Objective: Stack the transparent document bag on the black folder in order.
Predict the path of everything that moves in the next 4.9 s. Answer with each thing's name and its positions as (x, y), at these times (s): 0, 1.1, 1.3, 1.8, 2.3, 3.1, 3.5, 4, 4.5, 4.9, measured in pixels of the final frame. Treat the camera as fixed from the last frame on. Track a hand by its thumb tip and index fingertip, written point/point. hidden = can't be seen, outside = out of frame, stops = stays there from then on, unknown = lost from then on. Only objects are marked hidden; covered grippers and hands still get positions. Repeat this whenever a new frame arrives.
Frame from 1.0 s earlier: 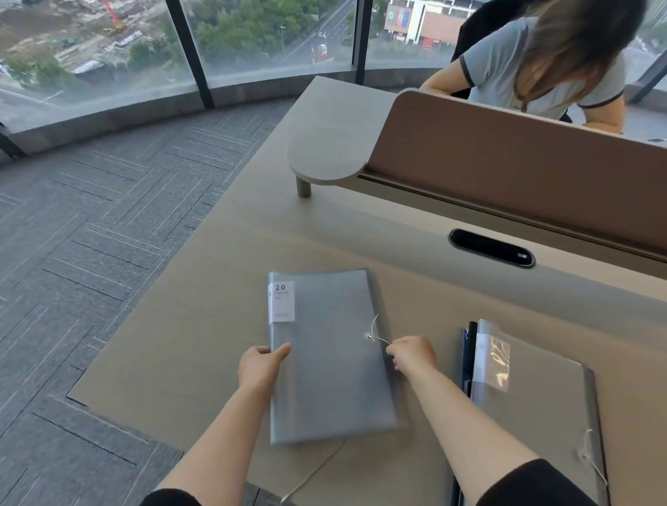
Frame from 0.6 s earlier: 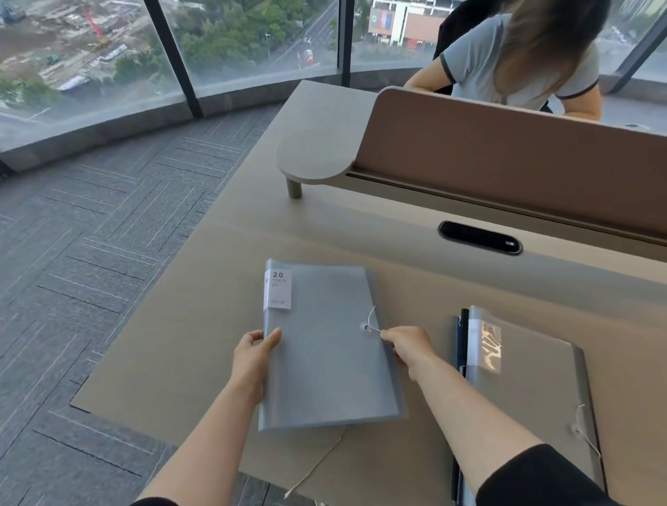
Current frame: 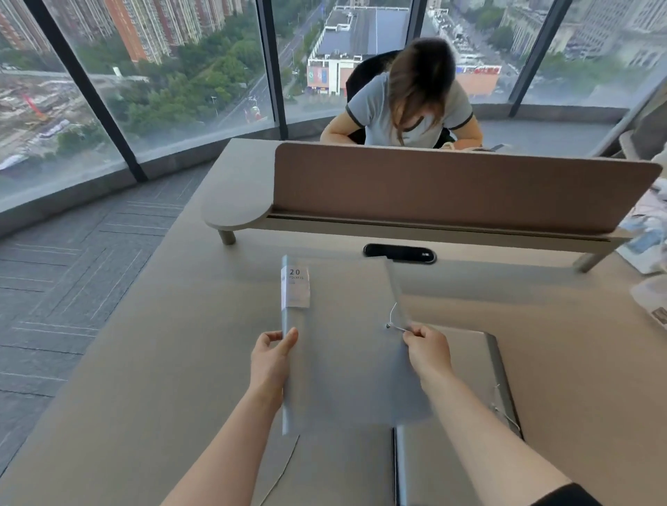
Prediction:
translucent document bag with white label: (349, 342) (463, 420) (462, 420) (463, 420) (459, 415) (455, 413) (458, 413) (461, 414) (413, 381) (308, 346)
stack of dark folders and a clear document bag: (461, 417) (461, 417) (461, 417) (462, 425) (456, 421) (451, 420) (454, 421) (456, 420) (409, 388) (308, 353)
left hand: (297, 332)/(291, 339) (419, 397)/(410, 401) (418, 397)/(405, 397) (423, 400)/(406, 406) (425, 405)/(418, 418) (427, 404)/(410, 414) (428, 403)/(403, 413) (432, 405)/(406, 411) (377, 379)/(358, 374) (267, 341)/(257, 341)
right hand: (408, 339)/(402, 340) (518, 421)/(511, 422) (516, 422)/(512, 426) (522, 420)/(516, 421) (514, 426)/(517, 432) (512, 421)/(510, 428) (517, 419)/(520, 428) (515, 420)/(519, 427) (464, 379)/(463, 390) (364, 341)/(362, 353)

